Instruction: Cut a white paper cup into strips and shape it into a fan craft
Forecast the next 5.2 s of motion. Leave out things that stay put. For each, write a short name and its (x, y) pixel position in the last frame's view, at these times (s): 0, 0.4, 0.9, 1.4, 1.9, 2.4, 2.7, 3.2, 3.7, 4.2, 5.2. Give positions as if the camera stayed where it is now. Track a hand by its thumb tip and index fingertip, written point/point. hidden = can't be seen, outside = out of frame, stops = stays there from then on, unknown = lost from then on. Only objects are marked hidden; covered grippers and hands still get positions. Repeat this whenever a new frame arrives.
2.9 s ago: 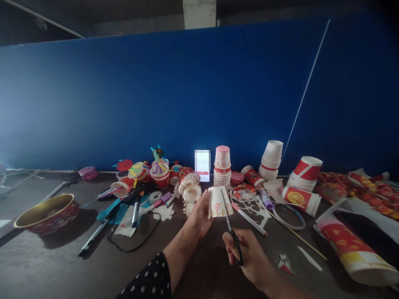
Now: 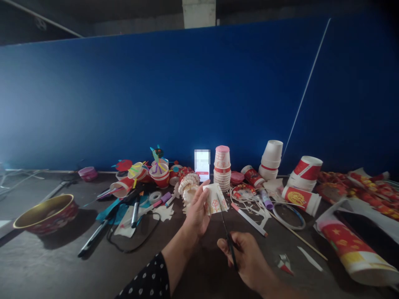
left hand: (209, 188)/(207, 179) (210, 188)/(208, 181) (214, 191)/(213, 182) (215, 192)/(214, 182) (215, 192)/(214, 182) (214, 192)/(213, 182) (210, 190)/(213, 182) (212, 190)/(218, 186) (210, 189)/(214, 184) (208, 188)/(210, 181) (211, 189)/(208, 180)
right hand: (215, 241)/(231, 260) (215, 241)/(230, 261) (215, 240)/(230, 258) (216, 240)/(229, 257) (216, 238)/(230, 258) (218, 237)/(231, 259) (220, 234)/(232, 258) (223, 233)/(230, 257) (219, 238)/(228, 258) (215, 244)/(230, 255) (215, 243)/(230, 257)

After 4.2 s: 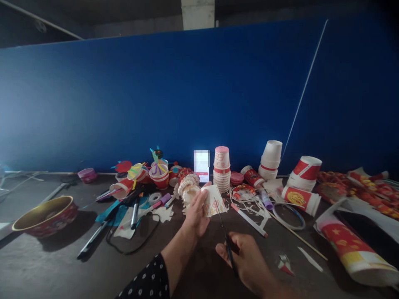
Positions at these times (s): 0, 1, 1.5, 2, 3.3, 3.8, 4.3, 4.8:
black-handled scissors: (228, 245) (229, 241) (229, 241) (229, 241) (230, 238) (230, 237) (230, 239) (229, 241)

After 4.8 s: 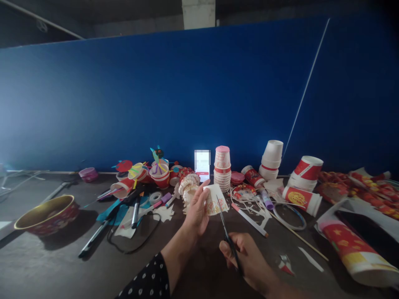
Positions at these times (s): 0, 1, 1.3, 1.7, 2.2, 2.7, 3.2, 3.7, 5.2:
black-handled scissors: (229, 241) (230, 240) (230, 240) (230, 239) (229, 237) (230, 237) (230, 236) (230, 235) (246, 218)
right hand: (217, 244)/(228, 259) (217, 245)/(228, 258) (217, 244)/(229, 259) (218, 241)/(230, 259) (215, 241)/(230, 260) (217, 240)/(230, 259) (217, 239)/(231, 258) (219, 238)/(232, 261) (239, 221)/(247, 226)

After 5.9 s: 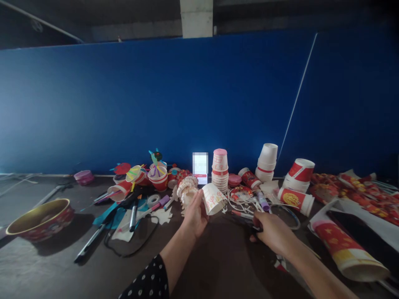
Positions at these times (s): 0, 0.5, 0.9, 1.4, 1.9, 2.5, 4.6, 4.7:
white paper cup with red print: (214, 199) (218, 200) (239, 210) (242, 212) (245, 222) (241, 224) (237, 225) (236, 225)
black-handled scissors: (246, 221) (241, 214) hidden hidden hidden hidden hidden hidden
left hand: (203, 189)/(206, 188) (208, 191)/(208, 191) (226, 203)/(224, 205) (229, 207)/(229, 205) (235, 215)/(240, 216) (233, 215)/(237, 223) (226, 200)/(236, 212) (225, 201)/(233, 213)
right hand: (257, 236)/(255, 228) (236, 219)/(234, 221) (238, 214)/(234, 204) (237, 217)/(233, 211) (238, 215)/(234, 215) (234, 219)/(229, 217) (249, 218)/(245, 220) (250, 216)/(248, 219)

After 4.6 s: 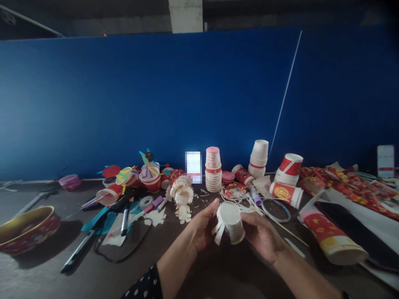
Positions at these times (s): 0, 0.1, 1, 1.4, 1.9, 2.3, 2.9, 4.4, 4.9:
white paper cup with red print: (231, 222) (230, 222) (230, 224) (232, 226) (232, 230) (233, 230) (233, 232) (235, 238) (231, 233)
left hand: (219, 198)/(229, 209) (219, 199)/(227, 209) (224, 220)/(229, 219) (226, 221)/(226, 223) (229, 224)/(230, 220) (231, 224)/(232, 214) (231, 223)/(230, 215) (235, 232)/(234, 223) (229, 222)/(227, 219)
right hand: (241, 213)/(237, 216) (242, 212)/(241, 215) (240, 222)/(232, 221) (238, 214)/(236, 222) (234, 217)/(231, 222) unknown

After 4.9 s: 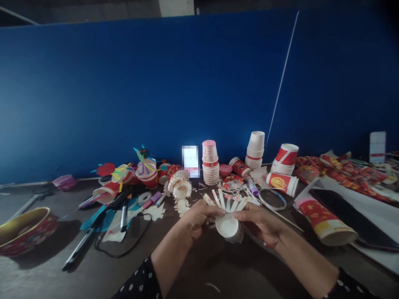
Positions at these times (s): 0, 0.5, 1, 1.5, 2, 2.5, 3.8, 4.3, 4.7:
white paper cup with red print: (229, 223) (227, 224) (227, 225) (226, 223) (225, 221) (228, 217) (226, 215) (228, 214) (226, 211)
left hand: (226, 213)/(225, 211) (230, 217)/(230, 205) (231, 218)/(231, 203) (228, 213)/(228, 202) (229, 214)/(228, 202) (224, 209)/(225, 205) (222, 215)/(228, 201) (222, 214)/(226, 198) (227, 214)/(228, 197)
right hand: (233, 215)/(228, 214) (232, 217)/(223, 207) (231, 218)/(224, 207) (231, 215)/(220, 211) (229, 217)/(224, 212) (234, 204)/(236, 214) (234, 219)/(228, 217) (232, 216)/(230, 218) (231, 209)/(232, 213)

